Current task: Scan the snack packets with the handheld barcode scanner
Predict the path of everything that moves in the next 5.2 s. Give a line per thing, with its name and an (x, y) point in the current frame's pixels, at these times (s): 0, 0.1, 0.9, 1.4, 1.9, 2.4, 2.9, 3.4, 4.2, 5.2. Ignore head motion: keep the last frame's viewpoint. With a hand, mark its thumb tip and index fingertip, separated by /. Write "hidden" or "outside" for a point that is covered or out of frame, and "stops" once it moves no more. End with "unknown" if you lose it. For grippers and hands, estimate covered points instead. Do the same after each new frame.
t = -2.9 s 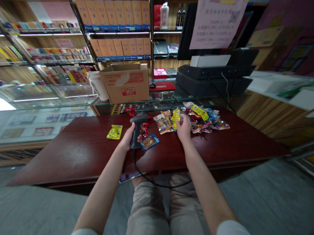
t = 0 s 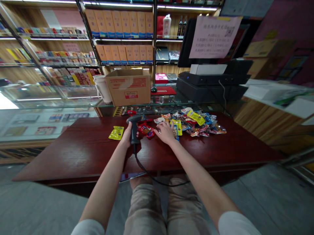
black handheld barcode scanner: (134, 127) (134, 127) (132, 128) (133, 128) (134, 128) (135, 128) (140, 131) (143, 134) (140, 132) (124, 123)
red snack packet: (146, 131) (145, 131) (154, 121) (155, 119) (158, 119) (158, 119) (162, 121) (162, 121) (168, 116) (177, 119)
right hand: (154, 130)/(155, 128) (149, 131)/(152, 129) (160, 126)/(160, 127) (155, 124)/(156, 123) (158, 124)/(159, 121) (158, 121)/(160, 124) (160, 120)/(164, 117) (162, 118)/(163, 120) (164, 116)/(168, 113) unknown

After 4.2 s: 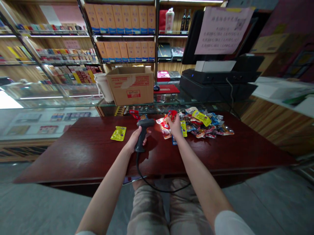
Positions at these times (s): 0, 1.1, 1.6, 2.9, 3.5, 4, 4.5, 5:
black handheld barcode scanner: (143, 133) (126, 123) (133, 124) (146, 130) (136, 127) (126, 124) (130, 124) (142, 128)
red snack packet: (172, 116) (180, 118) stops
red snack packet: hidden (148, 127) (148, 127) (148, 127) (148, 127) (148, 127) (152, 119) (163, 123)
blue-edged snack packet: hidden hidden (154, 113) (161, 120) (189, 112) (187, 116) stops
left hand: (142, 124)/(148, 128) (123, 117)/(130, 121) (131, 117)/(138, 123) (144, 124)/(151, 132) (135, 117)/(141, 123) (125, 115)/(130, 120) (128, 116)/(135, 121) (141, 121)/(150, 126)

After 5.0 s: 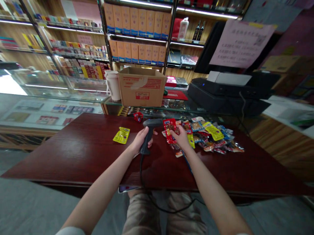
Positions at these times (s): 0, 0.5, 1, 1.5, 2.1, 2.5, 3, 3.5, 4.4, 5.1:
black handheld barcode scanner: (149, 133) (149, 134) (141, 129) (125, 129) (130, 125) (129, 126) (133, 128) (142, 128) (154, 136) (140, 133)
red snack packet: (170, 130) (169, 131) (183, 124) (187, 127) (190, 126) (190, 126) (190, 126) (190, 126) (190, 126) hidden
red snack packet: (139, 117) (139, 117) (139, 117) (139, 117) (138, 118) (143, 120) (145, 124) (170, 129) (171, 136) (187, 125)
yellow snack packet: (122, 135) (122, 135) (122, 135) (128, 132) (143, 137) stops
left hand: (149, 126)/(157, 132) (151, 127)/(155, 131) (142, 121)/(146, 127) (124, 121)/(127, 125) (128, 118)/(136, 121) (127, 117)/(133, 122) (133, 119)/(138, 124) (142, 121)/(150, 128) (156, 130)/(158, 138) (140, 125)/(145, 130)
right hand: (169, 130)/(172, 127) (168, 131)/(170, 129) (183, 125)/(185, 121) (189, 122)/(191, 115) (143, 118)/(140, 116) (144, 128)/(145, 129) (146, 124)/(149, 123) (170, 122)/(173, 124) (173, 128)/(177, 132) (187, 127)/(189, 121)

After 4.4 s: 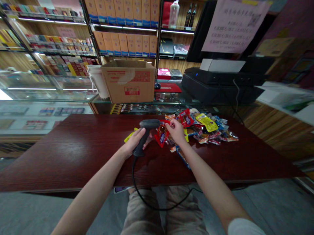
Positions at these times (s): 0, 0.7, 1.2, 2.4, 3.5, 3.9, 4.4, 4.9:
black handheld barcode scanner: (145, 134) (132, 131) (129, 126) (138, 130) (139, 129) (156, 132) (200, 132) (197, 137)
red snack packet: (163, 133) (180, 118) stops
yellow snack packet: (130, 136) (130, 136) (143, 138) (155, 121) (191, 116) (194, 117) stops
clear and white snack packet: (172, 144) (172, 144) (172, 144) (172, 144) (172, 144) (171, 140) (170, 137) (161, 132)
left hand: (147, 128)/(151, 135) (132, 122)/(138, 127) (126, 119)/(135, 122) (136, 121)/(145, 126) (137, 124)/(146, 128) (159, 128)/(155, 126) (166, 132)/(158, 130) unknown
right hand: (166, 123)/(170, 127) (181, 120)/(182, 114) (146, 139)/(151, 132) (156, 127)/(156, 124) (194, 113)/(194, 112) (160, 136)/(160, 126) (199, 134)/(195, 131) (198, 135)/(192, 135)

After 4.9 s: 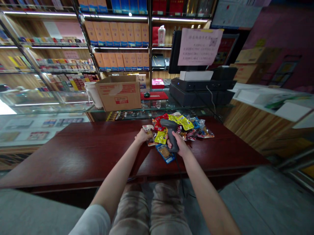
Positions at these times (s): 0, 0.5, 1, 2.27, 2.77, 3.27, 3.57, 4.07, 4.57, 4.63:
black handheld barcode scanner: (172, 134) (157, 128) (151, 131) (170, 126) (178, 126) (176, 127) (171, 129) (166, 132) stops
red snack packet: (160, 122) (160, 122) (160, 122) (160, 122) (162, 121) (158, 123) (149, 130) (146, 131) stops
clear and white snack packet: (142, 132) (133, 128) (133, 131) (107, 133) stops
right hand: (171, 131)/(169, 133) (152, 126)/(150, 127) (146, 131)/(145, 131) (165, 121)/(165, 121) (174, 123)/(175, 125) (171, 125)/(173, 126) (167, 128)/(169, 129) (162, 132)/(164, 134) stops

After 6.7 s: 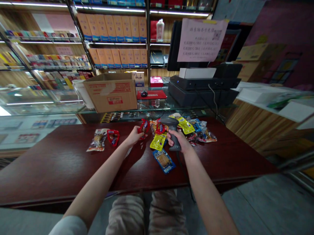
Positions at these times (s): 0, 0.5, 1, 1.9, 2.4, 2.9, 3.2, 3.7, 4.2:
black handheld barcode scanner: (173, 132) (163, 139) (163, 141) (179, 131) (178, 130) (175, 131) (164, 136) (161, 138) (171, 132)
red snack packet: hidden (159, 123) (159, 123) (159, 123) (151, 126) (143, 129) (138, 131) (136, 134) (110, 136)
red snack packet: (143, 129) (130, 128) (129, 130) (117, 132) (119, 134) stops
left hand: (146, 132)/(143, 128) (137, 130)/(135, 126) (139, 131)/(136, 127) (117, 133)/(114, 130) unknown
right hand: (168, 130)/(168, 130) (158, 139)/(158, 139) (158, 141)/(158, 141) (175, 127)/(176, 128) (173, 127)/(173, 128) (170, 129)/(168, 129) (159, 136)/(159, 136) (155, 139)/(159, 140) (166, 131)/(167, 130)

